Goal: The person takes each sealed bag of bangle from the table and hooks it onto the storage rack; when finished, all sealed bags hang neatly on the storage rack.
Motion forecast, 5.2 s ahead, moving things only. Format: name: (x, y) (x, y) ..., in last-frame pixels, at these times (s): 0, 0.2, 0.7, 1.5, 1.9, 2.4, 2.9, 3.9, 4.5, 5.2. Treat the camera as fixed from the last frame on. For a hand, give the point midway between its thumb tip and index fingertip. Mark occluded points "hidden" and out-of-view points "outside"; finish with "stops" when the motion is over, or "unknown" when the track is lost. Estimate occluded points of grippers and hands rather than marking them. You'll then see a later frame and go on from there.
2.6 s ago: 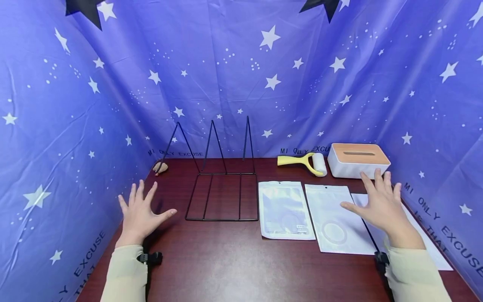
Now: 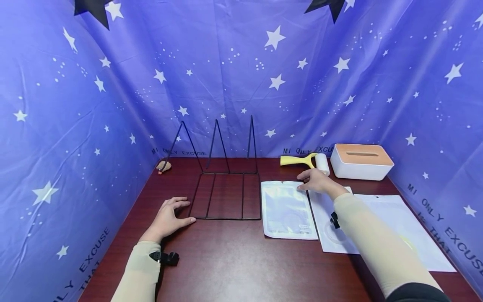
white sealed bag with bangle: (288, 209) (288, 209) (288, 210) (288, 209) (287, 209) (288, 207) (287, 204) (289, 188) (292, 188) (281, 187)
right hand: (302, 183) (300, 185) (299, 187) (299, 188) (300, 186) (300, 182) (302, 174) (316, 170) (324, 167) (315, 167)

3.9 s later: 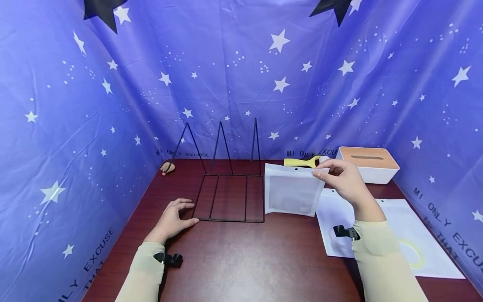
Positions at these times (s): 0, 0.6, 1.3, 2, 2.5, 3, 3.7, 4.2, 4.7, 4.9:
white sealed bag with bangle: (293, 190) (295, 190) (284, 189) (284, 190) (265, 192) (251, 191) (242, 192) (236, 192) (227, 194) (224, 195)
right hand: (320, 172) (328, 170) (319, 169) (321, 168) (301, 170) (284, 171) (272, 172) (266, 174) (256, 176) (252, 178)

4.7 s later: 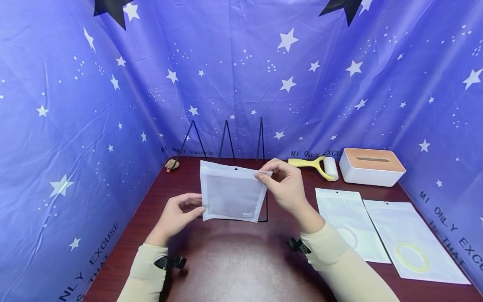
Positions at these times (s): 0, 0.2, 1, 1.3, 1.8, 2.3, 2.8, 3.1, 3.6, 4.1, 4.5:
white sealed bag with bangle: (232, 192) (228, 194) (214, 203) (211, 200) (202, 196) (195, 193) (188, 193) (184, 193) (180, 193) (177, 191) (177, 190)
left hand: (206, 205) (206, 207) (193, 202) (189, 203) (182, 203) (176, 201) (169, 200) (166, 200) (163, 199) (159, 199) (158, 198)
right hand: (262, 175) (258, 178) (246, 185) (242, 183) (230, 181) (222, 182) (215, 182) (210, 182) (205, 179) (201, 179) (201, 177)

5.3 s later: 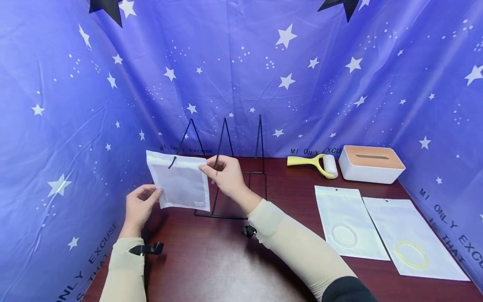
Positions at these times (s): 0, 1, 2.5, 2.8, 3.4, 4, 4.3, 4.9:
white sealed bag with bangle: (180, 181) (187, 165) (194, 149) stops
left hand: (162, 189) (171, 174) (175, 158) (176, 159) (176, 159) (174, 161) (171, 161) (172, 168)
right hand: (204, 167) (209, 151) (213, 134) (215, 135) (216, 135) (226, 143) (230, 146) (253, 157)

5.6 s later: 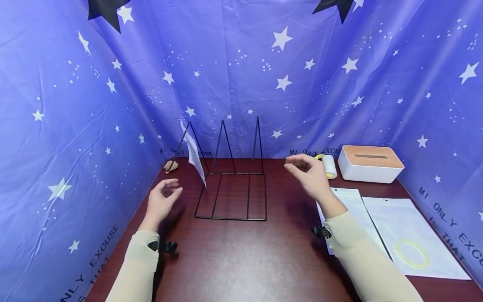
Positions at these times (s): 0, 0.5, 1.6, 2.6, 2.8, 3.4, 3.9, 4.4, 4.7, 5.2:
white sealed bag with bangle: (356, 216) (356, 216) (356, 216) (356, 216) (356, 216) (356, 216) (345, 220) (344, 219) (344, 219) (340, 217)
left hand: (181, 185) (192, 196) (198, 206) (200, 210) stops
right hand: (291, 163) (319, 161) (345, 162) (350, 180) (353, 183) (356, 187) stops

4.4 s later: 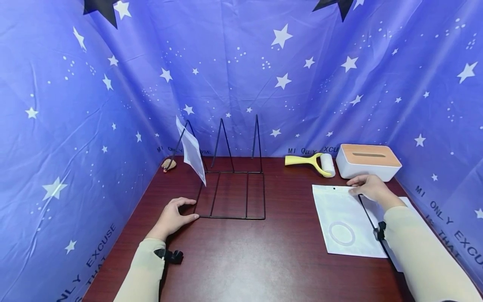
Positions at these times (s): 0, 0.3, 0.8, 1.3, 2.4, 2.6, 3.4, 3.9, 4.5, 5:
white sealed bag with bangle: (346, 219) (346, 219) (343, 216) (343, 216) (339, 210) (339, 209) (337, 205) (332, 198) (327, 196) (323, 194)
right hand: (354, 189) (354, 188) (354, 185) (354, 182) (358, 176) (359, 175) (365, 169) (365, 166) (360, 166) (358, 165)

